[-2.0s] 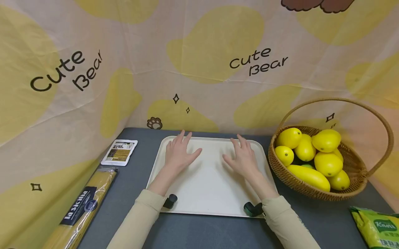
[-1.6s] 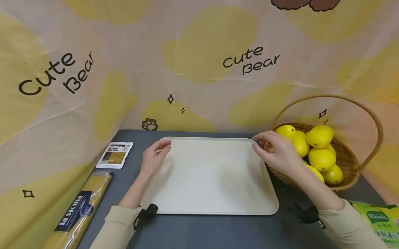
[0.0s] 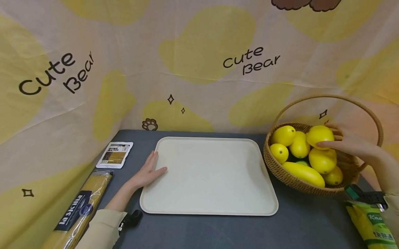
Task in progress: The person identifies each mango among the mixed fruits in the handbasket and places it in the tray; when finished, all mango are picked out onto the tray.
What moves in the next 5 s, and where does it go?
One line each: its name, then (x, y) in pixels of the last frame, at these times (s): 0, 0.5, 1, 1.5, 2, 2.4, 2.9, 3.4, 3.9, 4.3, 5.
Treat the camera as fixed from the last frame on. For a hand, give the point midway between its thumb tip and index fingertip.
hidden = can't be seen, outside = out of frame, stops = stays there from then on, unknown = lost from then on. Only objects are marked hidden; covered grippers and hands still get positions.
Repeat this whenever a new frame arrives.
yellow mango: (320, 137) (319, 138) (268, 149) (222, 159) (198, 154) (185, 152) (179, 151) (175, 151) stops
right hand: (321, 132) (320, 134) (270, 148) (221, 158) (195, 154) (182, 152) (174, 151) (172, 151) (166, 151) stops

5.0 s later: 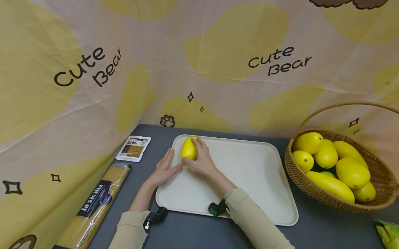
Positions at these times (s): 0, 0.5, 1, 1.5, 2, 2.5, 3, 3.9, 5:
yellow mango: (309, 142) (309, 142) (309, 142) (309, 142) (309, 142) (309, 142) (311, 141) (281, 148) (221, 150)
right hand: (185, 149) (186, 149) (196, 150) (239, 152) (307, 138) (311, 135) (313, 135) (284, 151) (220, 154)

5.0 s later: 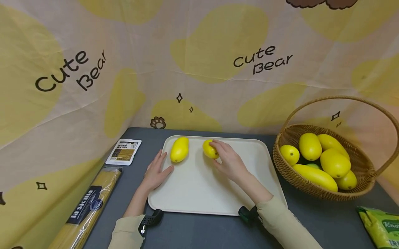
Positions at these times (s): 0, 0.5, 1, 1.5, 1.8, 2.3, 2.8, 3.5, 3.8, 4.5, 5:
right hand: (210, 153) (205, 155) (202, 160) (200, 159) (200, 159) (200, 159) (214, 159) (299, 147) (325, 155) (325, 161) (325, 156)

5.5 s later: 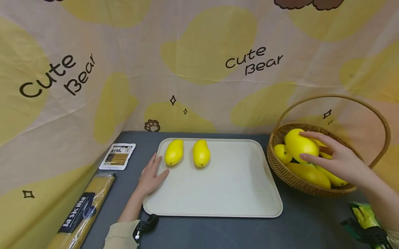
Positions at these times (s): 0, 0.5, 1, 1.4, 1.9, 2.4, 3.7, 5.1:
yellow mango: (302, 146) (261, 144) (235, 150) (230, 152) (226, 152) stops
right hand: (299, 144) (261, 144) (234, 148) (228, 148) (224, 150) (224, 151) (226, 153) (292, 129)

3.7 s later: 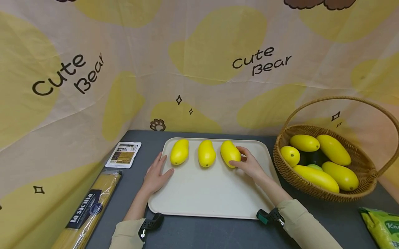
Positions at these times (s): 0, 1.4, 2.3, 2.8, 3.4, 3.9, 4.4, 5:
yellow mango: (305, 143) (305, 143) (303, 142) (309, 137) (292, 157) (263, 167) (254, 157) (253, 153)
right hand: (231, 154) (300, 131) (302, 140) (309, 134) (298, 157) (264, 166) (253, 156) (253, 152)

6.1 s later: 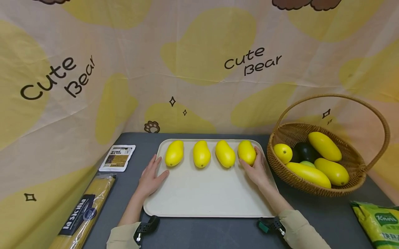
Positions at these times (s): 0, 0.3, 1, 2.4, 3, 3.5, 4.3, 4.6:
yellow mango: (282, 153) (282, 153) (282, 153) (282, 153) (282, 153) (282, 152) (293, 142) (286, 136)
right hand: (247, 153) (246, 154) (246, 155) (246, 158) (279, 148) (276, 152) (301, 136) (298, 133)

